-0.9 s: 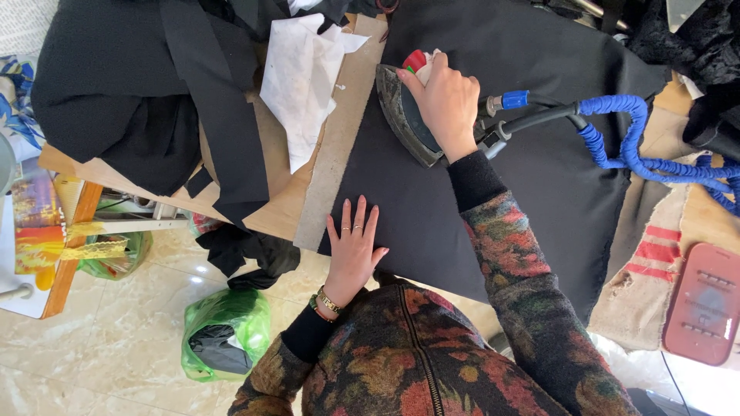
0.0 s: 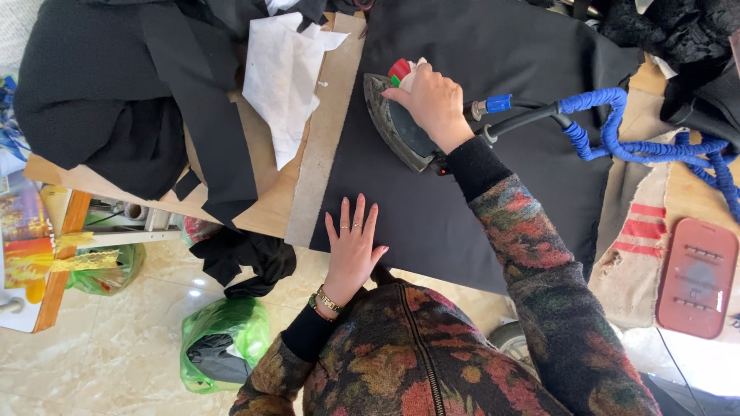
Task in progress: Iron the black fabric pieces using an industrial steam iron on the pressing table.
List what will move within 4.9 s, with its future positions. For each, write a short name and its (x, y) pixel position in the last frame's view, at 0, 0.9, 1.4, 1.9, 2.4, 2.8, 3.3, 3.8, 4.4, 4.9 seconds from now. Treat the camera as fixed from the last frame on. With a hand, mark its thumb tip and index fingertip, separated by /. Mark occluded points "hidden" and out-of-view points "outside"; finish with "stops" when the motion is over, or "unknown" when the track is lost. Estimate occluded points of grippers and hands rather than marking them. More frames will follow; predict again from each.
steam iron with red handle and blue hose: (416, 119) (451, 184) (510, 262) (627, 275) (680, 263) (687, 266) stops
large black fabric panel: (474, 144) (474, 144) (474, 144) (474, 144) (474, 144) (474, 144) (450, 126) (427, 136) (427, 156) (427, 160)
left hand: (386, 246)/(375, 205) (383, 241)/(370, 200) (389, 245)/(385, 207) (403, 255)/(408, 217) (421, 268)/(438, 247) (365, 210)/(365, 195) (280, 179)/(261, 165) (273, 172)/(268, 176) (254, 244)/(243, 259) (254, 248)/(250, 242)
right hand: (383, 94)/(421, 81) (444, 171)/(450, 157) (492, 266)/(498, 255) (618, 281)/(631, 258) (671, 267)/(679, 277) (622, 251)/(670, 229) (533, 209)/(560, 204) (539, 227)/(542, 231) (522, 300)/(523, 308) (525, 308)/(520, 310)

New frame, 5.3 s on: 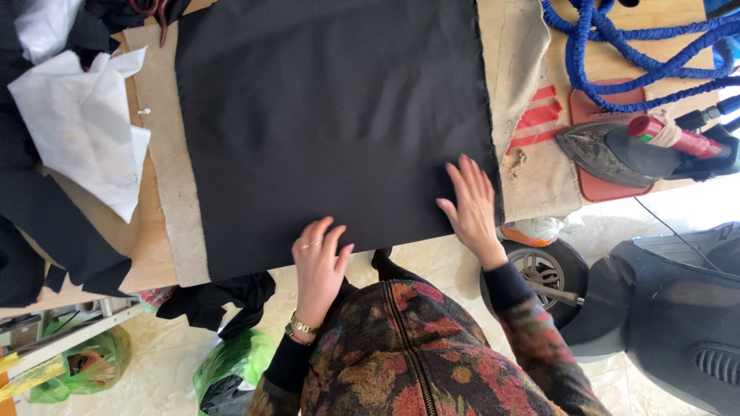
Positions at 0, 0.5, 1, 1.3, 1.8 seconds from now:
beige pressing cloth with red stripes: (526, 110) (526, 110) (526, 110) (480, 109) (477, 115)
left hand: (346, 246)/(339, 233) (345, 241)/(332, 231) (365, 242)/(359, 233) (364, 245)/(357, 236) (377, 253)/(377, 239)
right hand: (440, 199)/(452, 166) (498, 135)/(506, 115) (411, 162)/(402, 145) (500, 92)/(501, 79) (575, 167)/(604, 126)

